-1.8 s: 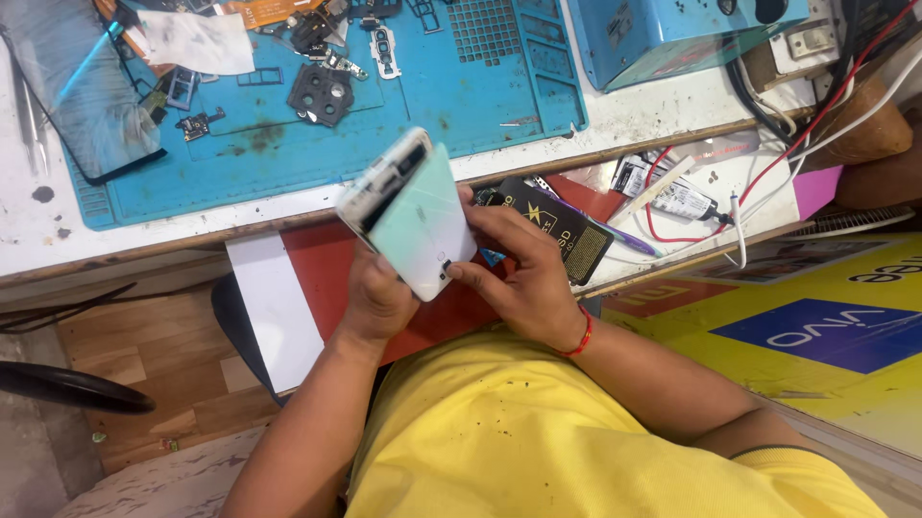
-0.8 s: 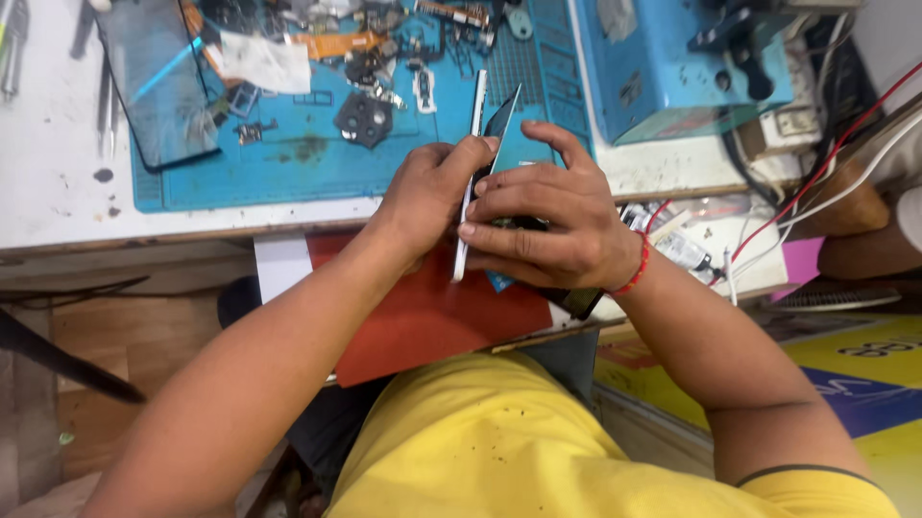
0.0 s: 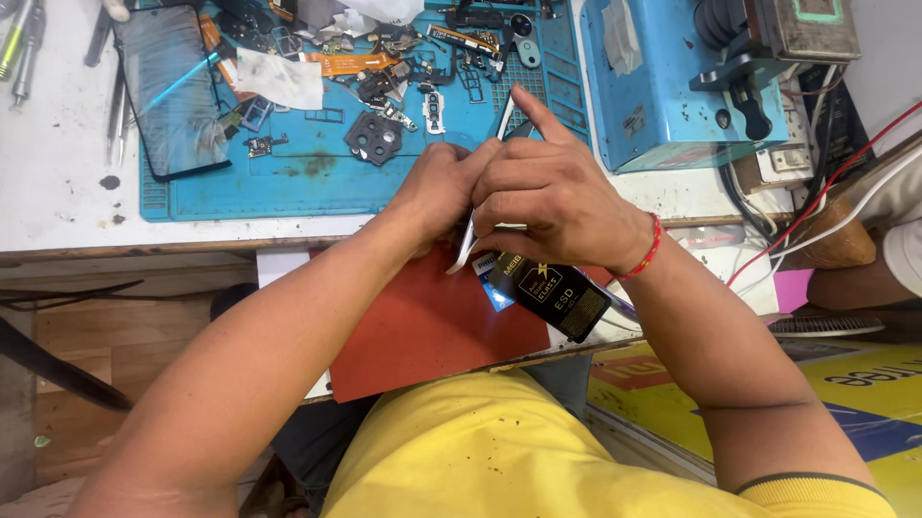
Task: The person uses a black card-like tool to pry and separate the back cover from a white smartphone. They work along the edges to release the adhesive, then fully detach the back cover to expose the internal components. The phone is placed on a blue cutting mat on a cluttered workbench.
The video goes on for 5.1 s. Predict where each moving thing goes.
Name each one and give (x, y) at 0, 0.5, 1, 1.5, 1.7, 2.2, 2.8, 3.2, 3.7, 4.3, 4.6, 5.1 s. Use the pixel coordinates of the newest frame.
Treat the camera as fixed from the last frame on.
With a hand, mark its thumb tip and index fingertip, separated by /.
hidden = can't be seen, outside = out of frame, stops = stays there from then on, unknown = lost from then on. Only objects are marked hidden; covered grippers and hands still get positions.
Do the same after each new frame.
white smartphone body: (483, 184) (481, 184) (479, 177) (479, 177) (480, 177) (480, 177) (425, 201) (445, 245) (469, 282) (471, 309) (474, 312) (483, 318)
white-blue phone back cover: (500, 176) (498, 177) (498, 172) (497, 172) (496, 172) (499, 174) (440, 205) (464, 259) (486, 293) (483, 350) (488, 349) (497, 369)
left hand: (498, 141)/(491, 195) (496, 138)/(485, 194) (499, 142)/(495, 188) (503, 140)/(509, 179) (506, 141)/(507, 184) (507, 140)/(500, 189) (401, 199)/(469, 171) (435, 288)/(471, 218) (469, 319)/(482, 269) (470, 328)/(472, 294) (472, 329)/(473, 311) (477, 334)/(478, 319)
right hand: (484, 243)/(488, 233) (485, 238)/(489, 236) (475, 241)/(462, 237) (471, 245)/(472, 242) (479, 241)/(473, 240) (483, 246)/(475, 247) (505, 237)/(507, 201) (482, 291)/(483, 246) (479, 302)/(490, 276) (497, 314)/(505, 310) (501, 334)/(498, 314) (507, 352)/(501, 322)

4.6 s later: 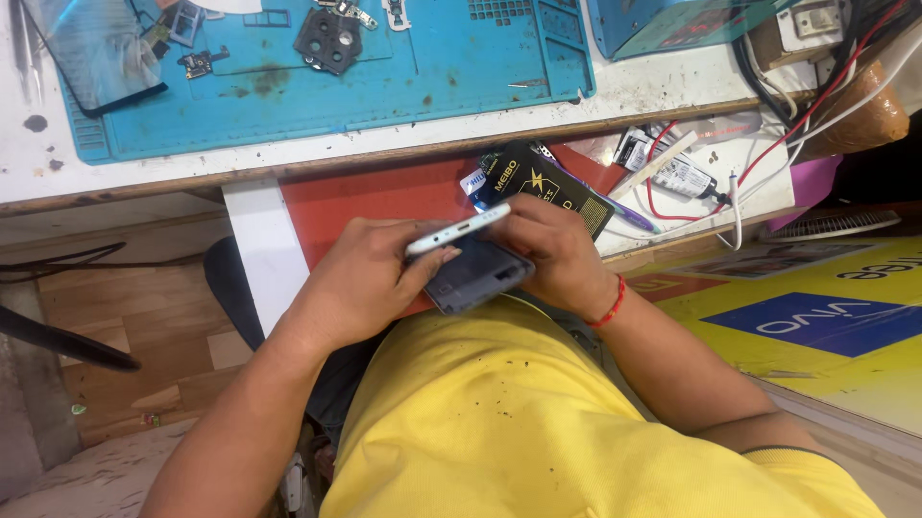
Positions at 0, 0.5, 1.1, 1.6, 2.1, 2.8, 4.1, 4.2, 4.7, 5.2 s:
white smartphone body: (458, 235) (468, 240) (468, 238) (465, 235) (474, 234) (477, 243) (373, 229) (372, 228) (375, 228) (379, 225)
white-blue phone back cover: (477, 273) (487, 293) (491, 300) (492, 306) (491, 294) (494, 302) (392, 205) (390, 206) (389, 199) (401, 199)
left hand: (454, 251)/(455, 232) (460, 256)/(462, 241) (459, 256)/(458, 244) (457, 256)/(458, 245) (464, 253)/(461, 241) (465, 262)/(468, 242) (386, 215)/(390, 185) (381, 213)/(385, 186) (384, 209)/(397, 189) (388, 216)/(399, 185)
right hand: (493, 259)/(486, 235) (499, 275)/(489, 242) (506, 275)/(494, 251) (507, 283)/(501, 262) (493, 263)/(477, 241) (497, 278)/(483, 251) (479, 265)/(457, 234) (480, 260)/(460, 233) (490, 263)/(456, 226) (499, 245)/(482, 228)

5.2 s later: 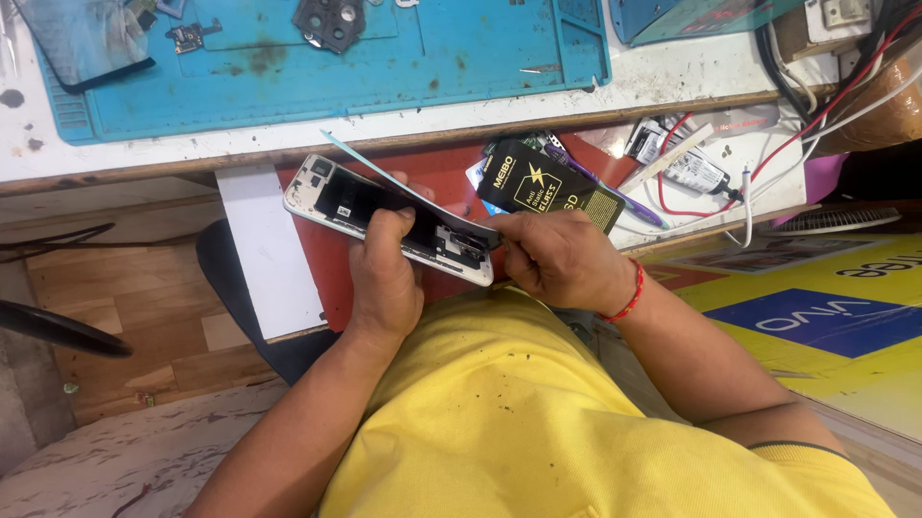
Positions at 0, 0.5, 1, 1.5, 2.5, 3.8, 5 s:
white smartphone body: (386, 220) (385, 218) (414, 203) (403, 189) (396, 189) (394, 195) (379, 225)
white-blue phone back cover: (411, 194) (402, 197) (435, 175) (426, 163) (409, 148) (409, 149) (394, 189)
left hand: (397, 211)/(407, 179) (387, 198)/(403, 173) (410, 166)/(444, 157) (400, 151)/(436, 151) (389, 163)/(416, 147) (388, 173)/(413, 149) (380, 192)/(417, 151)
right hand: (509, 244)/(492, 226) (495, 275)/(480, 214) (507, 245)/(485, 199) (516, 254)/(485, 200) (504, 201)/(497, 183) (524, 211)/(490, 183) (499, 261)/(473, 216)

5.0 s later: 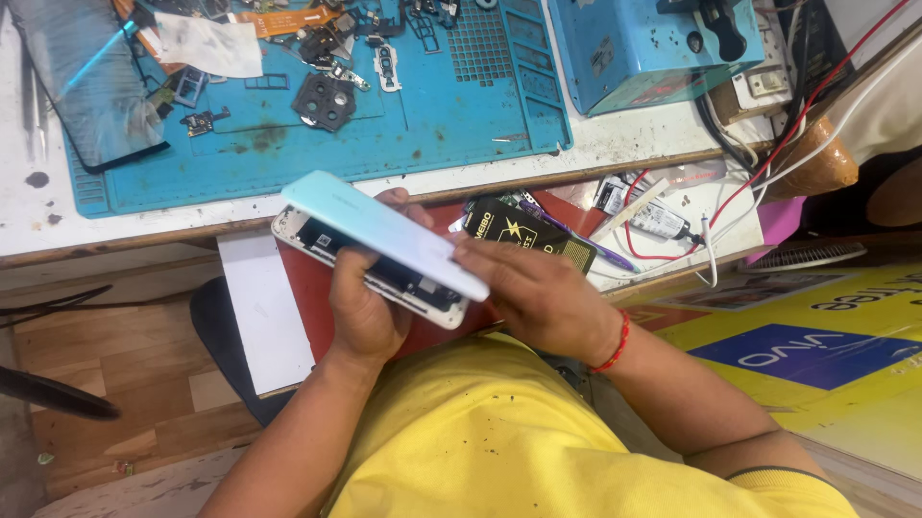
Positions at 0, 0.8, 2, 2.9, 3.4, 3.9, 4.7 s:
white smartphone body: (372, 266) (420, 189) (466, 108) (437, 120) (466, 116) (450, 124) (456, 130)
white-blue phone back cover: (385, 233) (445, 194) (467, 103) (425, 93) (457, 96) (448, 115) (456, 120)
black phone screen with yellow RF logo: (151, 220) (364, 276) (389, 165) hidden hidden hidden hidden
left hand: (372, 236)/(404, 198) (465, 122)/(490, 199) (422, 160)/(406, 78) (380, 162)/(360, 68) (411, 169)/(398, 95) (405, 165)/(401, 96) (414, 179)/(419, 79)
right hand: (485, 294)/(459, 255) (502, 200)/(448, 115) (532, 140)/(498, 47) unknown

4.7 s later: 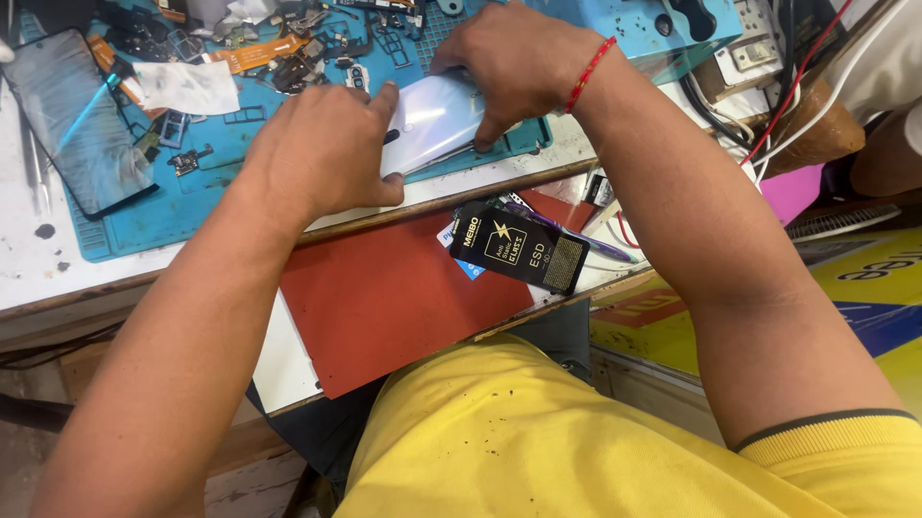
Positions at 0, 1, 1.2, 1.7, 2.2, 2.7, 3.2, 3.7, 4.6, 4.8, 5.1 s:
white smartphone body: (429, 131) (430, 128) (428, 128) (425, 126) (422, 129) (425, 132) (431, 134) (431, 135) (440, 146) (438, 145) (432, 132)
left hand: (391, 185)/(383, 85) (375, 172)/(403, 74) (376, 180)/(404, 78) (376, 160)/(399, 78) (353, 161)/(360, 64) (388, 176)/(376, 86) (415, 166)/(351, 73) (444, 163)/(350, 63) (367, 165)/(354, 78) (367, 159)/(354, 78) (381, 186)/(370, 104)

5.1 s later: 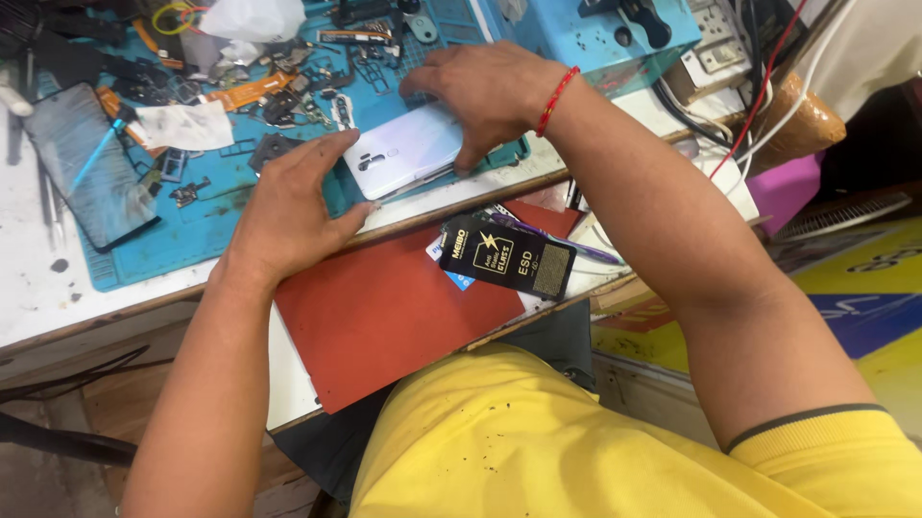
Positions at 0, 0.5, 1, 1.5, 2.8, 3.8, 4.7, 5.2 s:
white smartphone body: (413, 155) (421, 127) stops
white-blue phone back cover: (411, 147) (415, 119) stops
glue tube with black nozzle: (577, 200) (577, 200) (620, 186) (696, 109) (449, 312) (510, 297) (535, 233) (600, 190)
black ESD glass card: (507, 258) (507, 258) (507, 258) (507, 258) (507, 258) (507, 258) (471, 280) (544, 248)
left hand: (368, 209)/(352, 134) (360, 207)/(341, 158) (271, 299)/(278, 303) (361, 300)/(337, 292) unknown
right hand: (471, 169)/(410, 95) (550, 166)/(555, 132) (643, 212)/(653, 178) (706, 159)/(743, 121) (438, 331)/(421, 318) (456, 331)/(461, 304) (532, 285)/(529, 225) (585, 226)/(616, 196)

